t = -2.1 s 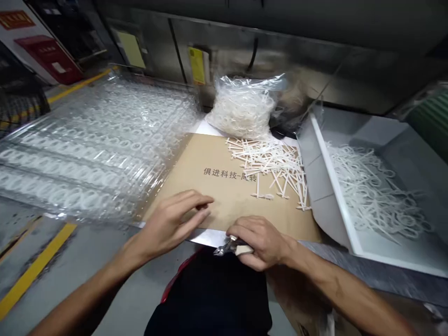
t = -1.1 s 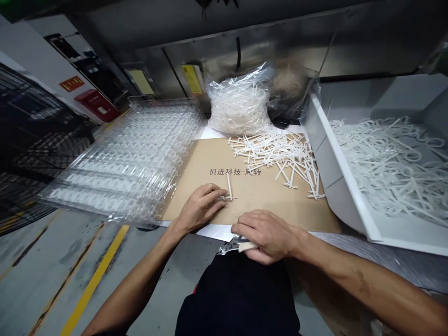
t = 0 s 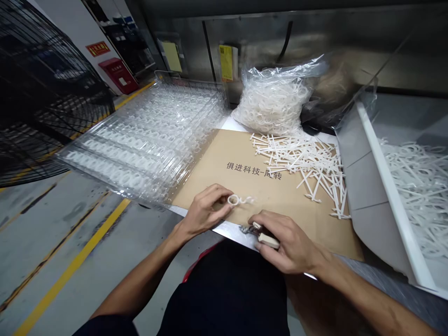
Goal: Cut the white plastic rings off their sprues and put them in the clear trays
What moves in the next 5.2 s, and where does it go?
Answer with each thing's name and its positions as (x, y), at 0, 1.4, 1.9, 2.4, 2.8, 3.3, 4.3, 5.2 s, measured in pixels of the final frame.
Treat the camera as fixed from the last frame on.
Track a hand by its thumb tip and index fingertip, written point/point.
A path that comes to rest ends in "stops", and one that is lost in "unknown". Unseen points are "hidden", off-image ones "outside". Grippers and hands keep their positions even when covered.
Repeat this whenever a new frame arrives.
flush cutters with cream handles: (258, 234) (266, 209) (266, 209) (267, 209) (267, 209) (266, 209) (268, 202) (284, 204)
white plastic ring: (234, 200) (241, 190) (241, 190) (242, 191) (242, 191) (242, 192) (243, 190) (247, 192)
white plastic sprue: (246, 200) (273, 195) (278, 198) (281, 200) (283, 199) (284, 200) (279, 196) (279, 196)
left hand: (232, 203)/(235, 197) (246, 199)/(243, 191) (246, 200)/(244, 192) (247, 202)/(244, 193) (248, 202)/(244, 194) (249, 202)/(246, 194) (249, 200)/(246, 192) (251, 203)/(250, 196)
right hand: (260, 241)/(249, 228) (266, 212)/(268, 227) (266, 212)/(267, 226) (266, 210)/(267, 226) (266, 210)/(263, 223) (266, 210)/(262, 223) (270, 204)/(268, 219) (278, 214)/(268, 204)

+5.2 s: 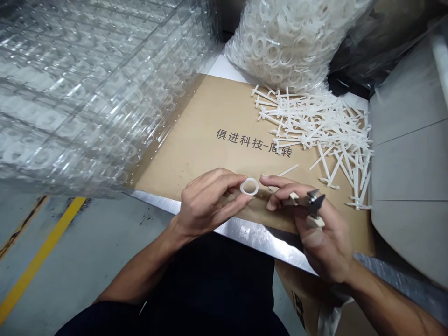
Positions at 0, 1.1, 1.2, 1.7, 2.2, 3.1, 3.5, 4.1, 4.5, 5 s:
flush cutters with cream handles: (309, 205) (296, 223) (296, 221) (319, 190) (317, 184) (315, 171) (314, 166) (338, 162) (317, 216) (282, 192)
white plastic ring: (249, 187) (251, 189) (252, 188) (248, 184) (248, 185) outside hidden hidden hidden hidden
left hand: (250, 193)/(249, 183) (252, 197)/(251, 184) (252, 196)/(250, 184) (251, 192)/(245, 181) (251, 195)/(244, 182) outside (29, 75)/(73, 78) (243, 201)/(253, 184) (294, 165)/(292, 162) (348, 66)/(326, 54)
right hand: (303, 225)/(278, 199) (291, 250)/(268, 207) (291, 247)/(269, 207) (311, 213)/(289, 182) (309, 204)/(288, 179) unknown

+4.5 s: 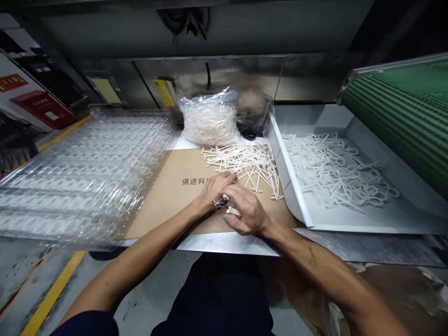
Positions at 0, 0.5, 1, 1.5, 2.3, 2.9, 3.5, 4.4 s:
flush cutters with cream handles: (225, 205) (213, 201) (219, 204) (215, 198) (220, 205) (221, 203) (205, 208) (209, 209)
white plastic ring: hidden hidden hidden (321, 142) (192, 198) (193, 200) (188, 201) (192, 204)
white plastic sprue: hidden hidden hidden (300, 152) (200, 193) (202, 195) (205, 191) (213, 195)
white plastic ring: hidden hidden hidden (295, 165) (208, 188) (210, 189) (211, 184) (216, 187)
left hand: (235, 187)/(235, 185) (224, 141)/(220, 136) (315, 182)/(320, 184) (329, 146)/(317, 146) (188, 200)/(195, 200) (194, 204)/(195, 199) (190, 206)/(187, 197) (193, 208)/(190, 199)
right hand: (222, 216)/(218, 197) (214, 212)/(215, 193) (215, 208)/(217, 197) (217, 208)/(218, 192) (222, 212)/(218, 204) (220, 211)/(216, 203) (204, 211)/(209, 224) (206, 210)/(212, 224)

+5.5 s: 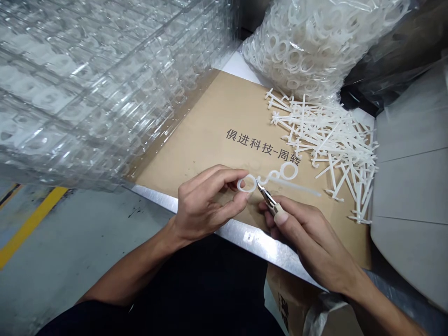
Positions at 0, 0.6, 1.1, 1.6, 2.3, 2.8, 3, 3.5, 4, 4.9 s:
flush cutters with cream handles: (272, 203) (271, 202) (271, 194) (273, 194) (273, 195) (273, 195) (283, 189) (292, 186) (297, 182) (264, 218)
white plastic ring: (246, 183) (247, 182) (246, 181) (245, 183) (246, 185) (247, 186) (251, 195) (263, 221) (232, 216) (75, 63)
white plastic sprue: (281, 183) (283, 182) (340, 192) stops
white plastic ring: (289, 171) (292, 172) (327, 186) stops
left hand: (245, 189)/(252, 176) (247, 189)/(254, 176) (248, 190)/(248, 174) (252, 197)/(246, 175) (252, 198)/(246, 177) (252, 199)/(247, 178) (254, 206)/(254, 186) (262, 231)/(272, 215) (236, 228)/(245, 205) (65, 58)/(90, 68)
right hand: (271, 208)/(271, 227) (272, 206)/(265, 223) (273, 200)/(263, 217) (275, 200)/(264, 218) (276, 202)/(265, 218) (277, 201)/(265, 216) (286, 200)/(268, 204) (276, 201)/(266, 197) (285, 202)/(273, 192) unknown

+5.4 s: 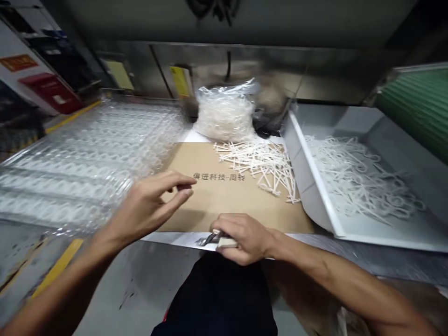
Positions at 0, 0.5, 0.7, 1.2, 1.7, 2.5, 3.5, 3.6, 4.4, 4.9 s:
flush cutters with cream handles: (215, 240) (210, 253) (211, 253) (215, 246) (230, 200) (229, 202) (230, 202) (230, 202) (232, 196) (231, 195)
white plastic sprue: (277, 187) (274, 189) (243, 187) (228, 192) (222, 183) (234, 189) (238, 192) (239, 192) (259, 187) (259, 187)
white plastic ring: (263, 185) (263, 190) (235, 190) (218, 196) (209, 191) (210, 194) (212, 194) stops
left hand: (190, 191)/(196, 183) (261, 188)/(260, 190) (235, 192)/(233, 194) (219, 199)/(221, 191) (212, 195)/(209, 187) (215, 198)/(211, 187) (217, 198)/(213, 188) (217, 198)/(213, 188) (218, 200)/(214, 189) (222, 204)/(214, 192)
right hand: (221, 248)/(213, 238) (223, 252)/(215, 241) (223, 252)/(216, 242) (226, 248)/(216, 239) (231, 204)/(231, 217) (229, 203)/(233, 218) (230, 203)/(231, 218) (230, 203)/(232, 218) (233, 199)/(233, 215) (233, 197)/(241, 215)

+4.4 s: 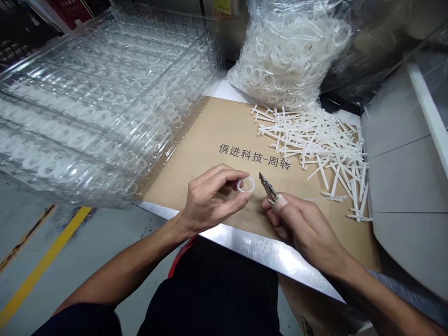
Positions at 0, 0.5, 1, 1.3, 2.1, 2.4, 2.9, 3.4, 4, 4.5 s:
flush cutters with cream handles: (271, 191) (273, 191) (273, 192) (273, 191) (289, 187) (289, 188) (294, 185) (298, 188) (298, 185) (290, 178)
white plastic ring: (246, 185) (249, 189) (251, 191) (252, 195) (263, 206) (263, 206) (264, 212) (266, 212) (185, 204) hidden
left hand: (251, 193)/(250, 178) (258, 201)/(250, 181) (259, 203)/(250, 185) (262, 210)/(254, 188) (270, 223)/(270, 200) (270, 225)/(268, 199) (271, 226)/(275, 205) (271, 226)/(275, 204) (185, 237)/(196, 184) (64, 103)/(85, 93)
right hand: (274, 196)/(268, 217) (277, 196)/(283, 224) (276, 197)/(283, 224) (275, 199)/(274, 218) (271, 203)/(268, 205) (270, 205)/(268, 205) (274, 202)/(269, 197) (274, 212)/(273, 196) (288, 208)/(274, 193) (285, 196)/(278, 191)

